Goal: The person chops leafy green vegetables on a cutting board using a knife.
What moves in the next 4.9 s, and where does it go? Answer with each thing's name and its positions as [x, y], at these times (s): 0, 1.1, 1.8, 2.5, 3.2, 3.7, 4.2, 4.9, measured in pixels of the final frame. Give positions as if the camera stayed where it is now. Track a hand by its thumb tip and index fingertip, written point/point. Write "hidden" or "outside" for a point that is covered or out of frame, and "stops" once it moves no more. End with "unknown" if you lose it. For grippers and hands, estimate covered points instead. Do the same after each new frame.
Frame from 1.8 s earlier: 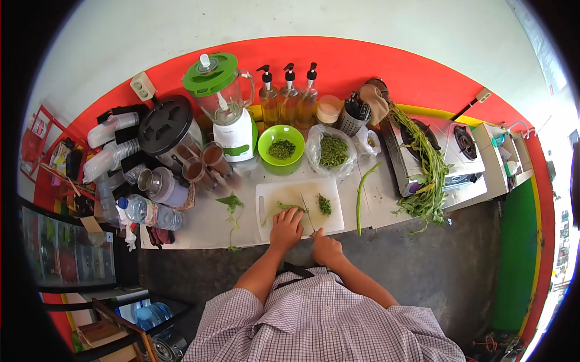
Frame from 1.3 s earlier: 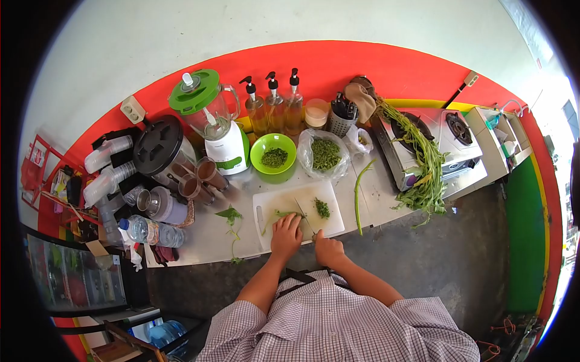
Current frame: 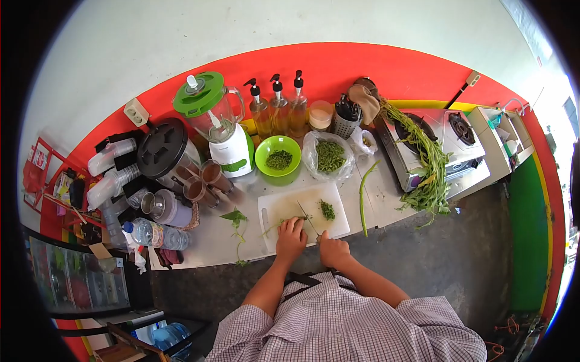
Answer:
left hand: [303, 232]/[302, 221] [303, 232]/[301, 221] [302, 232]/[299, 220] [299, 224]/[299, 219] stops

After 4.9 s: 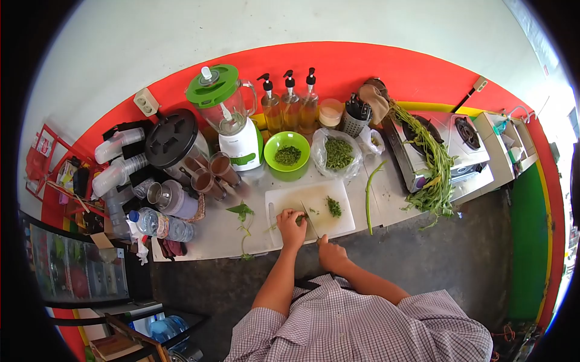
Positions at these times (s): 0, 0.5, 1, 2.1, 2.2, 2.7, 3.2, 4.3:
kitchen knife with wooden handle: [313, 226] [311, 220] [311, 226] [311, 225] [310, 224] [309, 226] [307, 223] [335, 221]
right hand: [322, 253]/[328, 238] [324, 249]/[327, 229] [322, 252]/[326, 238] [325, 252]/[327, 235] [325, 251]/[328, 233] [321, 256]/[325, 239] [319, 251]/[324, 237] [343, 246]/[348, 233]

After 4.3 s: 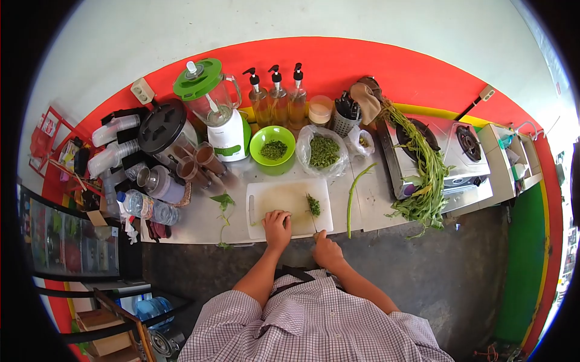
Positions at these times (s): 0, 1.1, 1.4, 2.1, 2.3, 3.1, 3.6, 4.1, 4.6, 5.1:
kitchen knife with wooden handle: [314, 220] [295, 223] [294, 221] [291, 219] [292, 225] stops
right hand: [318, 247]/[326, 234] [305, 249]/[311, 236] [305, 251]/[311, 234] [300, 249]/[307, 231] [299, 255]/[307, 237] stops

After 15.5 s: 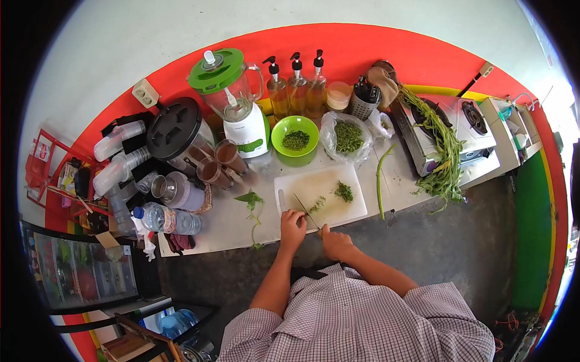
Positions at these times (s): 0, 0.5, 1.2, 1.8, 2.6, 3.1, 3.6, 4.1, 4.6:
kitchen knife with wooden handle: [310, 215] [309, 218] [306, 216] [339, 205] [323, 209] [319, 217] [357, 198] [342, 205] [333, 216]
leafy green sprig being sliced: [299, 220] [298, 220] [297, 220] [303, 212] [295, 224] [296, 207] [320, 208] [314, 208] [308, 205]
left hand: [303, 218]/[303, 215] [302, 219]/[301, 215] [302, 218]/[301, 215] [306, 209]/[305, 208] [299, 224]/[297, 221] [295, 213]/[294, 211] [315, 212]/[316, 209] [312, 203]/[314, 203] [306, 208]/[306, 208]
right hand: [328, 247]/[330, 228] [326, 247]/[328, 229] [324, 246]/[326, 228] [349, 234]/[354, 217] [332, 240]/[338, 221] [322, 250]/[332, 233] [355, 232]/[365, 213] [353, 230]/[357, 215] [344, 239]/[348, 229]

